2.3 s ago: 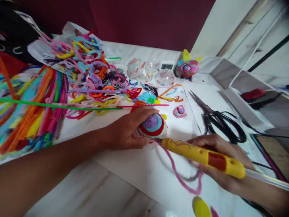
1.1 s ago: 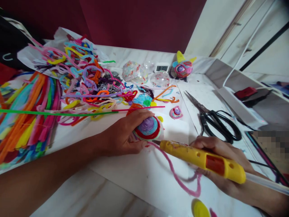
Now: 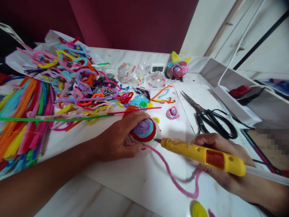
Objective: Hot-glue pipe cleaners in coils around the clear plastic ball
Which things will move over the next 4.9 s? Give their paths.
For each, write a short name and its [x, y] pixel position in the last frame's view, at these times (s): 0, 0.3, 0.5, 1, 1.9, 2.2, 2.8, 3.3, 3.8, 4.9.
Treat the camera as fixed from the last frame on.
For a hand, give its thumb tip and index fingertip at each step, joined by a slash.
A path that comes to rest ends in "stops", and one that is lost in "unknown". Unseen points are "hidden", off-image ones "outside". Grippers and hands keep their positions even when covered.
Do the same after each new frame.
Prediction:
yellow hot glue gun: [203, 156] [204, 153] [203, 153] [205, 152] [199, 160] [205, 155] [205, 150] [203, 144] [203, 120] [204, 125]
pink pipe cleaner: [175, 183] [175, 183] [175, 183] [175, 183] [175, 183] [175, 183] [175, 183] [175, 183] [175, 183] [161, 142]
right hand: [194, 159]/[195, 151] [194, 158]/[196, 149] [194, 157]/[197, 150] [195, 157]/[197, 147] [193, 162]/[195, 155] [199, 158]/[200, 153] [196, 154]/[199, 147] [192, 150]/[196, 142] [197, 127]/[204, 122] [173, 148]/[164, 148]

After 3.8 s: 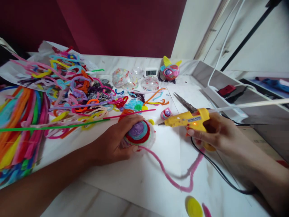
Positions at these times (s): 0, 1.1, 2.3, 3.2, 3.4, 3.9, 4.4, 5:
clear plastic ball with purple, blue and red coils: [138, 133] [138, 134] [138, 135] [133, 141] [135, 140] [132, 144] stops
pink pipe cleaner: [170, 180] [155, 143] [155, 130] [152, 140] [151, 140] [146, 149] [147, 150] [145, 145]
left hand: [137, 148]/[144, 120] [134, 145]/[144, 121] [135, 145]/[144, 124] [132, 159]/[141, 130] [142, 164]/[141, 132] [135, 158]/[141, 136] [130, 155]/[140, 131] [130, 155]/[141, 131]
right hand: [187, 127]/[194, 122] [165, 148]/[157, 148] [158, 130]/[154, 134] [155, 143]/[154, 144] [154, 143]/[154, 145] [142, 152]/[146, 149] [149, 155]/[147, 153] [145, 151]/[148, 148]

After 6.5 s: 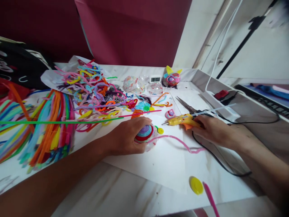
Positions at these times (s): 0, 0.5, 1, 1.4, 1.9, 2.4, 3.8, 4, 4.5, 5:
yellow hot glue gun: [185, 121] [186, 124] [188, 128] [190, 133] [187, 143] [184, 145] [187, 141] [187, 141] [185, 146] [184, 147]

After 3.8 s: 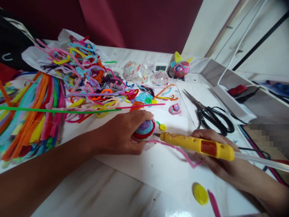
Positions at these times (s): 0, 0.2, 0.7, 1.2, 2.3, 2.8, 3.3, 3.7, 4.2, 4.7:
yellow hot glue gun: [198, 146] [198, 146] [195, 153] [194, 155] [194, 156] [198, 148] [196, 119] [196, 122] stops
pink pipe cleaner: [182, 152] [182, 152] [182, 152] [182, 152] [182, 152] [182, 152] [182, 152] [182, 152] [158, 141] [156, 134]
right hand: [199, 149]/[191, 141] [199, 150]/[192, 141] [197, 155]/[189, 149] [195, 156]/[190, 151] [195, 158]/[190, 152] [200, 151]/[193, 144] [199, 129]/[199, 123] [195, 136]/[192, 126] [161, 144]/[159, 142] [158, 137]/[158, 138]

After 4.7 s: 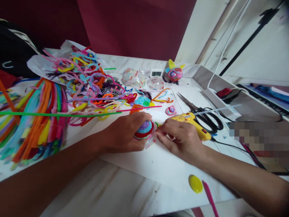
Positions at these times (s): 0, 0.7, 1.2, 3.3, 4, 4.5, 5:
yellow hot glue gun: [189, 120] [189, 120] [189, 120] [186, 119] [195, 114] [201, 112] [195, 125]
pink pipe cleaner: [155, 133] [162, 130] [157, 127] [179, 156] stops
left hand: [144, 139]/[153, 121] [143, 139]/[152, 121] [143, 139]/[153, 121] [138, 139]/[148, 123] [140, 140]/[147, 125] stops
right hand: [157, 134]/[157, 136] [158, 133]/[156, 135] [155, 132]/[158, 134] [190, 127]/[192, 125] [202, 127]/[199, 122] [191, 130]/[193, 124] unknown

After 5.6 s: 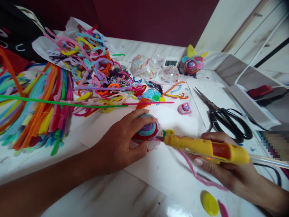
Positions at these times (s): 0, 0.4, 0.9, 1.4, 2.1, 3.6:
right hand: [197, 159]/[194, 151] [198, 162]/[196, 148] [199, 160]/[197, 147] [198, 157]/[198, 148] [197, 161]/[198, 147] [199, 155]/[199, 144]

